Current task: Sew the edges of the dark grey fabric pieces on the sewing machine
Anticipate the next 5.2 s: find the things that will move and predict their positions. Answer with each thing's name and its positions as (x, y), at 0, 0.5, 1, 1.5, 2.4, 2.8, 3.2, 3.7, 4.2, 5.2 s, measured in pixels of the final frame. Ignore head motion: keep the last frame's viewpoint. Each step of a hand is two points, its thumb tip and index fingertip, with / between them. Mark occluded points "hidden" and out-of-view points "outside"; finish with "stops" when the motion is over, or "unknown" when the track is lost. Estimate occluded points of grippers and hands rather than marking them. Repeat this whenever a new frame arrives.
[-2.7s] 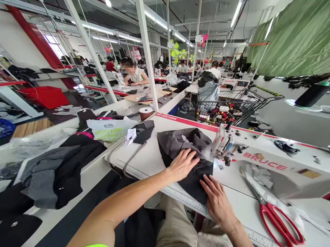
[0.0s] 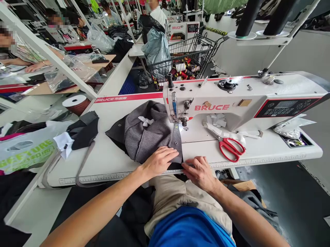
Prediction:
dark grey fabric hood with eyelets: (148, 134) (147, 132) (145, 132) (144, 132) (144, 120) (143, 121) (144, 119) (144, 120) (144, 119) (143, 115)
left hand: (170, 158)/(179, 155) (168, 151)/(175, 146) (172, 154)/(179, 148) (171, 155)/(176, 153) (171, 140)/(175, 139) (173, 143)/(176, 143) (173, 145)/(176, 146) (173, 147)/(175, 148) (174, 147)/(176, 147) (171, 137)/(174, 137)
right hand: (185, 170)/(182, 165) (181, 161)/(176, 161) (180, 161)/(177, 163) (179, 164)/(177, 166) (180, 150)/(174, 149) (183, 153)/(177, 152) (183, 153)/(177, 153) (183, 154)/(177, 153) (184, 152)/(178, 151) (184, 141)/(177, 139)

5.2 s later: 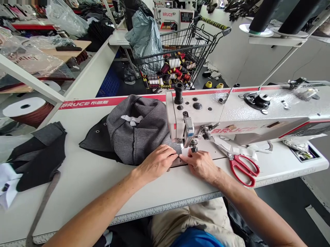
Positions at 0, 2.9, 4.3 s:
dark grey fabric hood with eyelets: (135, 130) hidden outside

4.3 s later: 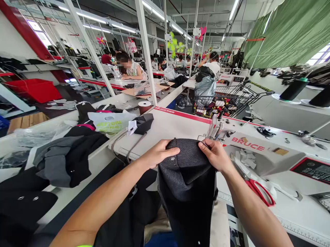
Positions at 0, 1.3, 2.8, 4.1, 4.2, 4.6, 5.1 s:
dark grey fabric hood with eyelets: (187, 182) (163, 186) (188, 191) (208, 188) (208, 188) (212, 186) (210, 186)
left hand: (182, 151)/(185, 147) (150, 146)/(146, 135) (179, 182)/(189, 177) (203, 152)/(200, 152) (203, 152)/(200, 151) (196, 158)/(201, 154) (195, 149)/(199, 148)
right hand: (198, 143)/(205, 153) (210, 179)/(200, 173) unknown

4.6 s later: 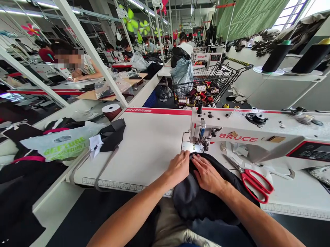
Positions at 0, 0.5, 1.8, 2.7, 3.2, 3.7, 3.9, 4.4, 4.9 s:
dark grey fabric hood with eyelets: (209, 196) (207, 195) (200, 189) (197, 189) (197, 187) (202, 192) (202, 192) (194, 189) (195, 187)
left hand: (185, 165)/(190, 158) (182, 153)/(186, 149) (189, 146)/(187, 146) (189, 146)/(187, 146) (189, 145)/(187, 145) (186, 176)/(192, 166) (185, 193)/(191, 187) (169, 150)/(170, 157) (197, 166)/(203, 156)
right hand: (196, 171)/(191, 160) (193, 177)/(191, 161) (195, 166)/(192, 152) (196, 167)/(192, 153) (196, 164)/(192, 152) (200, 175)/(192, 166) (204, 176)/(193, 168) (198, 177)/(193, 165) (196, 177)/(190, 168)

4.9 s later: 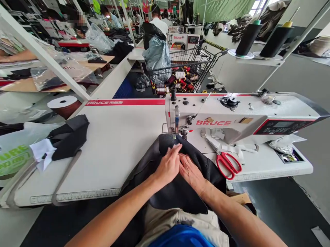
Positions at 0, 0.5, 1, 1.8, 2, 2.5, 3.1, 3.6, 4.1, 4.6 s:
red-handled scissors: (221, 156) (221, 156) (217, 144) stops
left hand: (177, 157)/(183, 146) (176, 164)/(181, 154) (176, 164)/(181, 155) (173, 166)/(178, 153) (171, 168)/(176, 155) (169, 168)/(175, 156) (168, 166)/(175, 154) (168, 164)/(174, 153) (168, 157)/(174, 147) (168, 151)/(174, 142)
right hand: (177, 168)/(171, 160) (208, 160)/(201, 155) (218, 148)/(217, 144) (181, 162)/(175, 151) (182, 166)/(174, 153) (182, 168)/(172, 159) (184, 167)/(173, 158) unknown

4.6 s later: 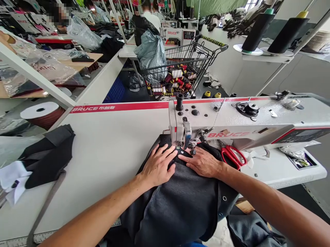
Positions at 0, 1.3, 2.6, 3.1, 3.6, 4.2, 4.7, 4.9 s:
dark grey fabric hood with eyelets: (181, 196) (185, 200) (190, 203) (190, 199) (194, 201) (193, 199) (192, 199) (195, 196)
left hand: (173, 164)/(178, 152) (173, 198)/(178, 200) (177, 173)/(180, 169) (160, 188)/(162, 177) (204, 186)/(209, 174) (173, 183)/(183, 169) (183, 180)/(184, 172) (183, 182)/(186, 165)
right hand: (187, 165)/(178, 157) (192, 164)/(186, 168) (185, 175)/(179, 174) (188, 181)/(178, 174) (187, 194)/(176, 189) (196, 190)/(175, 182) (186, 179)/(180, 179) (188, 180)/(180, 168)

